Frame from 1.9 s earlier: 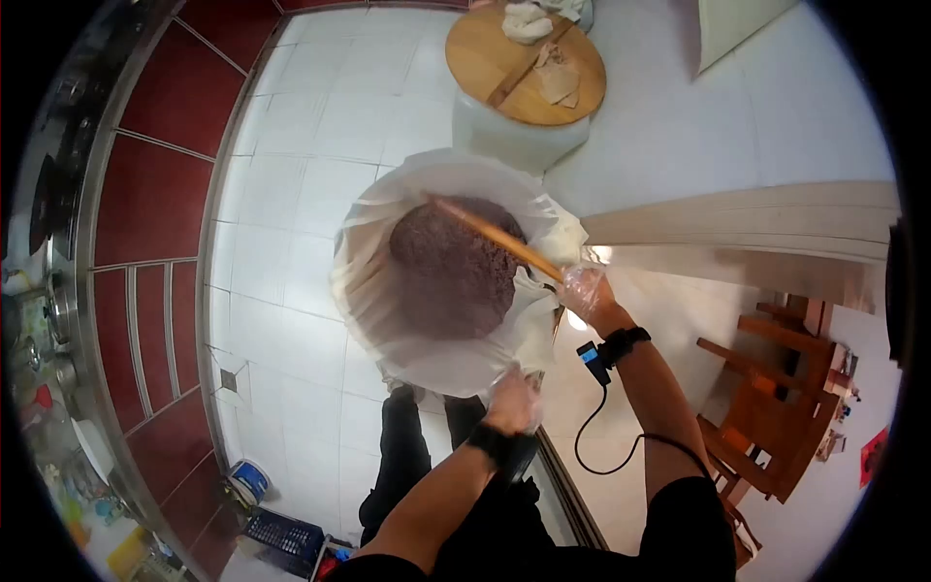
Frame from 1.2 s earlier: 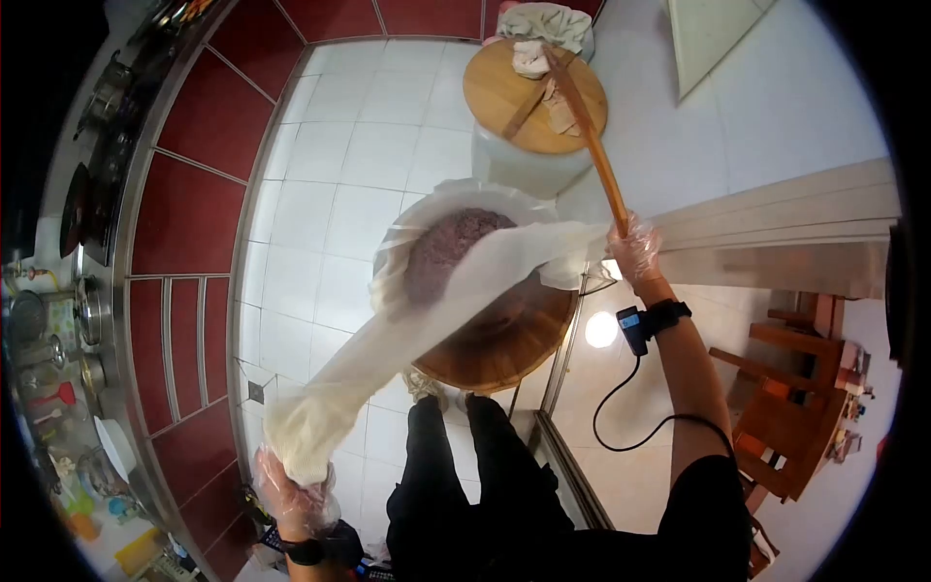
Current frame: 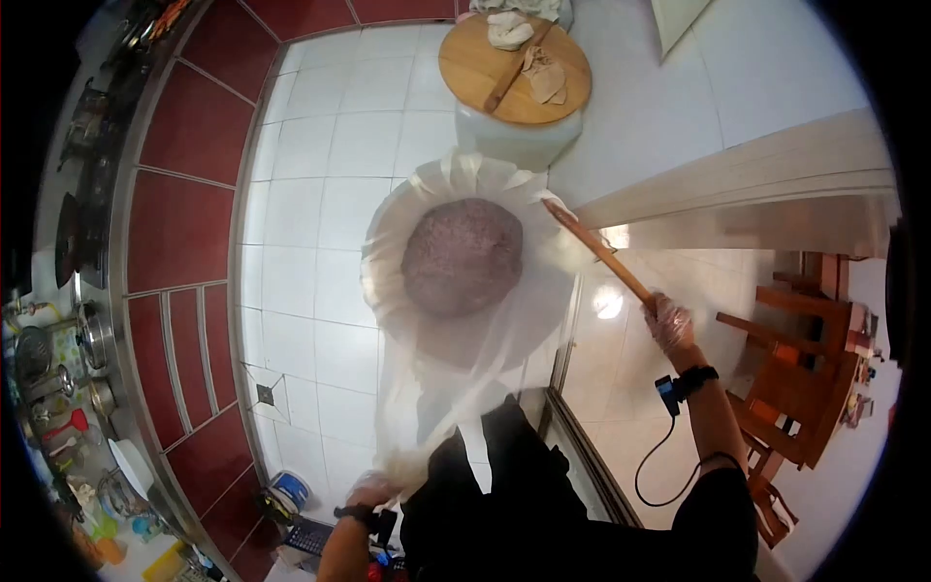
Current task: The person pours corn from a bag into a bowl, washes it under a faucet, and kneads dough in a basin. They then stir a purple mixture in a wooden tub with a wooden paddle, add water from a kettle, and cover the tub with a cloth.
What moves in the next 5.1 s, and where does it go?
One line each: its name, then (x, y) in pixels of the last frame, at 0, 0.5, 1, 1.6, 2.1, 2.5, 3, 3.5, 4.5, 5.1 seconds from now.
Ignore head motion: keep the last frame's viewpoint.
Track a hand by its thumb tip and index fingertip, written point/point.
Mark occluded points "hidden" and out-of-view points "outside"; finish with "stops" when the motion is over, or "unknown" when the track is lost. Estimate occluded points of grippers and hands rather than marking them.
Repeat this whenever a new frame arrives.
long wooden paddle: (604, 253) (495, 356) (406, 283) (435, 294) (395, 220) (425, 199) (447, 242) (454, 252) (442, 224) (439, 260)
large white cheesecloth liner: (465, 298) (473, 266) stops
left hand: (407, 488)/(391, 487) (407, 451)/(393, 440) (296, 427)/(293, 419) (234, 353)/(235, 345) (264, 178)/(270, 176) (316, 122)/(324, 122) (414, 125)/(431, 126) (421, 144)/(452, 144) (411, 82)/(427, 86) (416, 78)/(427, 84)
right hand: (646, 310)/(650, 293) (493, 365)/(491, 366) (411, 306)/(407, 306) (423, 307)/(431, 298) (383, 231)/(399, 232) (408, 200)/(418, 213) (421, 232)/(431, 247) (436, 251)/(442, 262) (429, 241)/(421, 240) (427, 258)/(418, 259)

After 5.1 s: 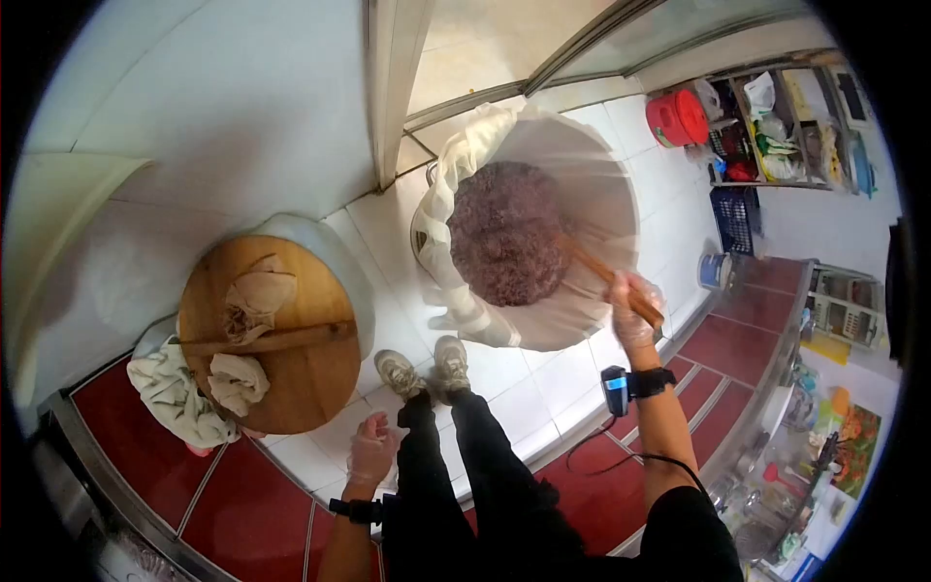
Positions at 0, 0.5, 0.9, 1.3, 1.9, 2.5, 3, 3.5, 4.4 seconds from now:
long wooden paddle: (599, 269) (542, 273) (537, 271) (563, 280) (542, 167) (624, 219) (600, 276) (583, 305) (544, 266)
left hand: (393, 431)/(383, 414) (410, 434)/(398, 417) (406, 436)/(393, 419) (414, 437)/(405, 423) (414, 437)/(403, 425) (406, 444)/(393, 430) (415, 454)/(402, 442) (413, 463)/(399, 450) (408, 468)/(396, 457)
right hand: (612, 281)/(608, 288) (568, 280)/(557, 278) (556, 282)/(554, 279) (593, 283)/(588, 287) (561, 160)/(561, 162) (639, 215)/(635, 219) (616, 280)/(614, 285) (594, 313)/(593, 309) (548, 261)/(543, 258)

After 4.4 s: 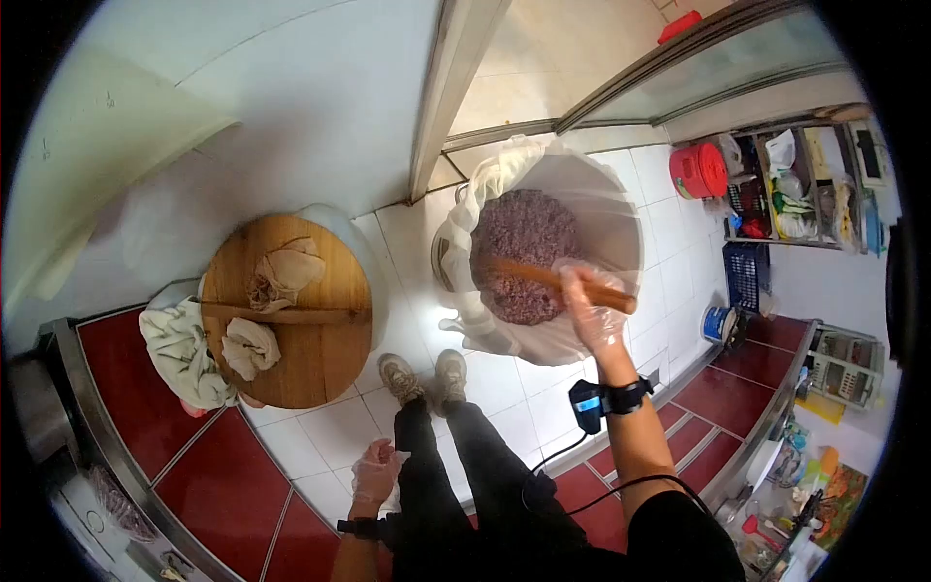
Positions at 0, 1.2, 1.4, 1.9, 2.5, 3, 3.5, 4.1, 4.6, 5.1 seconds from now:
long wooden paddle: (550, 278) (609, 245) (592, 250) (605, 297) (547, 271) (571, 268) (186, 521) (95, 458) (89, 452) (89, 452)
tan cloth: (287, 274) (287, 274) (287, 274) (287, 274) (287, 274) (287, 274) (287, 274) (287, 274) (280, 275) (304, 305)
left hand: (397, 456)/(388, 443) (399, 448)/(389, 436) (407, 448)/(397, 436) (408, 453)/(399, 440) (415, 449)/(404, 437) (401, 464)/(387, 453) (287, 547)/(282, 523) (205, 542)/(203, 531) (223, 483)/(222, 471) (252, 391)/(223, 359)
right hand: (554, 273)/(550, 272) (623, 238)/(620, 244) (602, 249)/(607, 254) (605, 299)/(605, 302) (564, 267)/(565, 271) (591, 268)/(591, 266) (248, 581)/(236, 550) (90, 462)/(104, 474) (240, 317)/(254, 307) (265, 299)/(272, 304)

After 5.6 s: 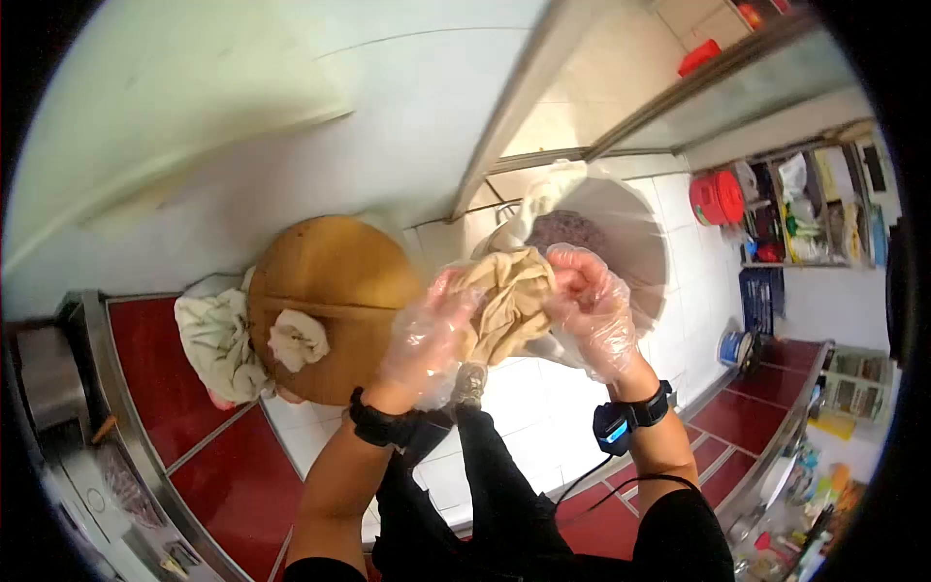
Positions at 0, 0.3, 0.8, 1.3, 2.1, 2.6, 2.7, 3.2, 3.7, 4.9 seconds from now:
large white cheesecloth liner: (589, 240) (589, 240) (589, 240) (589, 240) (589, 240) (589, 240) (589, 240) (582, 258) (590, 266) (577, 288)
tan cloth: (508, 301) (627, 284) (715, 294) (676, 260) (606, 247) (604, 248) (604, 248) (604, 248) (604, 248) hidden
left hand: (476, 304)/(474, 276) (568, 293)/(567, 268) (685, 304)/(681, 286) (619, 245)/(618, 237) (546, 264)/(548, 263) (557, 282)/(558, 277) (564, 238)/(560, 219) (574, 169)/(560, 174) (567, 260)/(565, 227) (557, 350)/(513, 323)
right hand: (555, 285)/(552, 269) (691, 270)/(685, 267) (743, 274)/(736, 274) (726, 245)/(722, 245) (628, 285)/(623, 289) (628, 310)/(630, 311) (655, 274)/(658, 273) (662, 216)/(659, 219) (659, 226)/(654, 198) (653, 290)/(651, 289)

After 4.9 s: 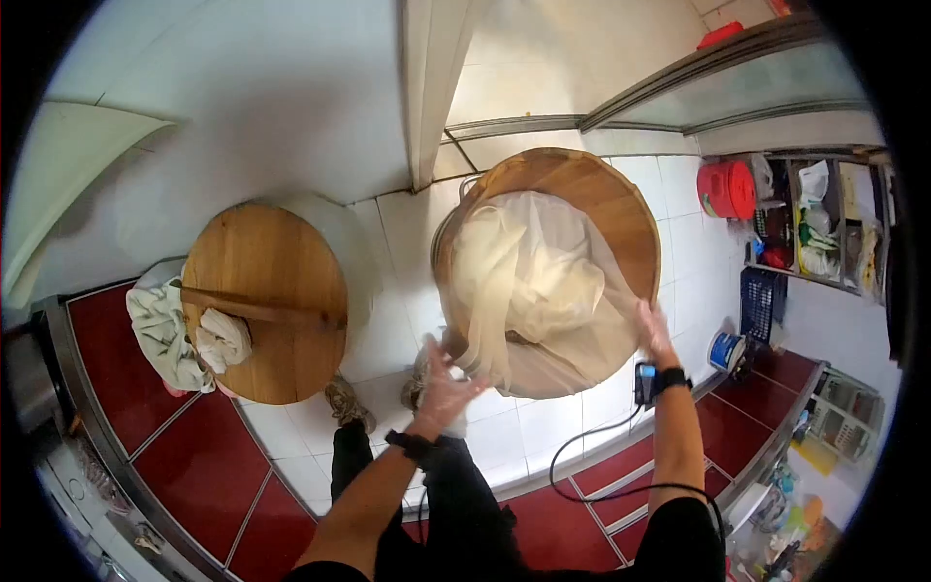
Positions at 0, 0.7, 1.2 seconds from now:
large white cheesecloth liner: (538, 294) (537, 286) (514, 248)
left hand: (491, 381)/(445, 337) (424, 352)/(441, 315) (231, 361)/(199, 326)
right hand: (634, 308)/(634, 302) (629, 293)/(614, 274) (474, 291)/(509, 244)

